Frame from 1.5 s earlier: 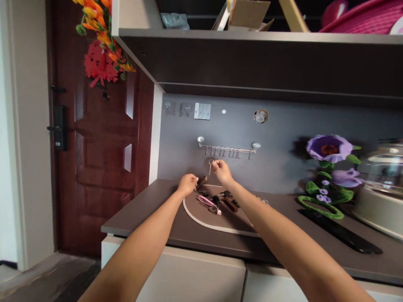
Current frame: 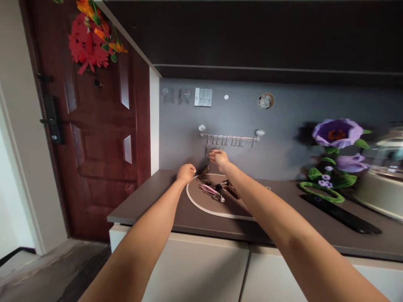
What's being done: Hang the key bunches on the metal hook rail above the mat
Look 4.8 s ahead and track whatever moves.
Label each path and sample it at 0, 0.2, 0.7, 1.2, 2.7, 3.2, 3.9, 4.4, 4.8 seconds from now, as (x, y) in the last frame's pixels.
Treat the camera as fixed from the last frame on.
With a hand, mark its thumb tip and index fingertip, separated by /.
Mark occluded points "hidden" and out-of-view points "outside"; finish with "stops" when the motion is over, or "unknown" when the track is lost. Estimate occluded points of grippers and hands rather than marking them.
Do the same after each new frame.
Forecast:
key bunch with brown strap: (203, 174) (203, 174) (203, 174) (205, 176) (205, 174) (207, 172) (215, 154) (211, 151) (210, 153)
left hand: (194, 172)/(196, 173) (197, 175)/(200, 175) (197, 180)/(199, 181) (196, 180)/(196, 182) (203, 163)/(203, 167) (202, 163)/(203, 166) (200, 168)/(203, 170) stops
right hand: (212, 154)/(212, 151) (213, 162)/(213, 159) (212, 178)/(207, 177) (210, 179)/(207, 179) (207, 169)/(206, 170) (211, 166)/(209, 167) (220, 147)/(220, 148) (216, 145)/(216, 144) (215, 149)/(214, 147)

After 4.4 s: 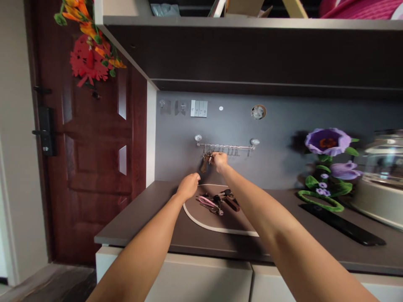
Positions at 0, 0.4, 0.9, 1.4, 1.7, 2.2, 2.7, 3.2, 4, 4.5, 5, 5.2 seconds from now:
key bunch with pink loop: (209, 203) (209, 203) (209, 203) (209, 203) (209, 203) (210, 201) (205, 186) (205, 179) (206, 181) (217, 194) (206, 188) (207, 191)
left hand: (197, 178)/(200, 181) (197, 178)/(200, 181) (198, 179)/(202, 182) (206, 184)/(207, 185) (209, 199)/(211, 193) (210, 199)/(208, 197) (202, 176)/(201, 176) (201, 171)/(202, 172) (198, 174)/(196, 175) (207, 175)/(206, 176) stops
right hand: (212, 155)/(212, 153) (211, 158)/(211, 157) (211, 161)/(211, 159) (218, 172)/(217, 169) (220, 184)/(216, 181) (217, 188)/(213, 187) (216, 183)/(213, 180) (214, 180)/(212, 177) (214, 180)/(212, 181) (218, 177)/(215, 179) (212, 181)/(212, 177) (215, 178)/(212, 177)

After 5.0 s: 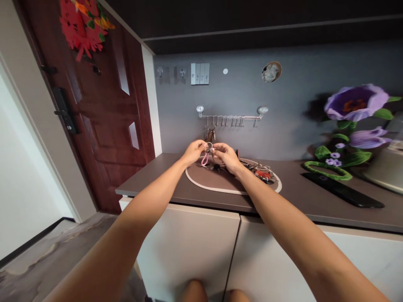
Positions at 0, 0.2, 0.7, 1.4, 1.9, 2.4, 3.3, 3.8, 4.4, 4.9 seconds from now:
key bunch with pink loop: (207, 157) (207, 159) (210, 158) (216, 134) (216, 138) stops
left hand: (208, 144)/(207, 148) (208, 143)/(207, 147) (209, 147)/(211, 150) (205, 153)/(206, 158) (204, 153)/(205, 159) (203, 153)/(206, 156) (207, 162)/(209, 163) (210, 166)/(211, 166) (210, 164)/(211, 167) (211, 155)/(210, 156)
right hand: (212, 150)/(212, 147) (215, 147)/(213, 146) (217, 145)/(218, 147) (221, 124)/(220, 125) (221, 128)/(221, 129) (219, 131)/(221, 130) (220, 161)/(215, 160) (219, 163)/(214, 164) stops

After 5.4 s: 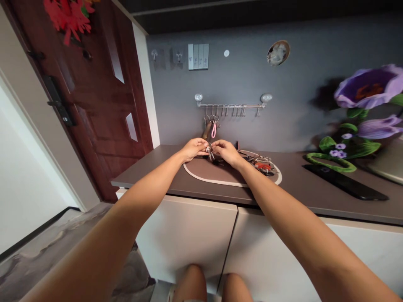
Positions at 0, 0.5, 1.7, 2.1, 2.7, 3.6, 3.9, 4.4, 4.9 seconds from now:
bunch of silver keys: (210, 153) (211, 153) (222, 123) (222, 121) (222, 124) stops
left hand: (209, 144)/(208, 145) (211, 145)/(209, 145) (207, 146)/(208, 150) (207, 146)/(208, 149) (207, 146)/(208, 149) (204, 150)/(206, 149) (205, 152)/(205, 152) (208, 154)/(208, 156) (208, 152)/(208, 155)
right hand: (213, 147)/(211, 147) (212, 146)/(213, 148) (227, 115)/(226, 116) (223, 113)/(220, 115) (225, 117)/(222, 119) (219, 140)/(217, 136) (218, 151)/(214, 151) (216, 157)/(213, 158) (214, 159)/(211, 159)

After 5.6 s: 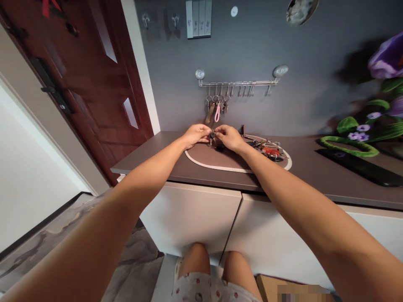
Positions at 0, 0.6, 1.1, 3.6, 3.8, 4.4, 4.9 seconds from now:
key bunch with round black fob: (213, 138) (212, 139) (214, 136) (234, 104) stops
left hand: (212, 130)/(211, 132) (213, 130)/(211, 132) (214, 131)/(213, 132) (214, 141)/(216, 143) (215, 140)/(217, 141) (214, 149)/(217, 144) (214, 148)/(214, 147)
right hand: (216, 133)/(214, 132) (213, 133)/(214, 134) (216, 129)/(217, 131) (235, 103)/(234, 102) (236, 105)/(235, 103) (228, 137)/(225, 136) (224, 143)/(221, 142)

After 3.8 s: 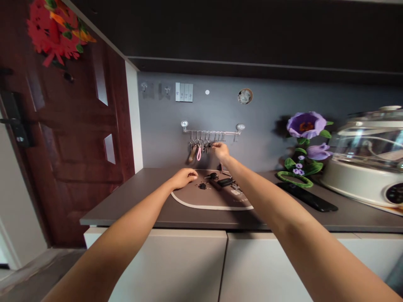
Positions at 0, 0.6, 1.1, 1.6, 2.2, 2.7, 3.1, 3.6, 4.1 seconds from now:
key bunch with black-headed key: (202, 186) (202, 186) (202, 186) (200, 182) (199, 180) (201, 180) (202, 177) (211, 169) (216, 148)
left hand: (197, 177)/(198, 178) (196, 186)/(199, 181) (197, 185)/(197, 184) (199, 177)/(197, 176) (199, 173)/(197, 173) (199, 174)/(198, 173) (200, 175)/(199, 174) (202, 178)/(201, 180) (202, 179)/(201, 182)
right hand: (213, 148)/(211, 145) (208, 175)/(205, 173) (205, 179)/(202, 179) (205, 177)/(201, 178) (201, 174)/(199, 176) (202, 174)/(201, 175) (205, 170)/(204, 172) (214, 163)/(212, 166) (219, 144)/(217, 147)

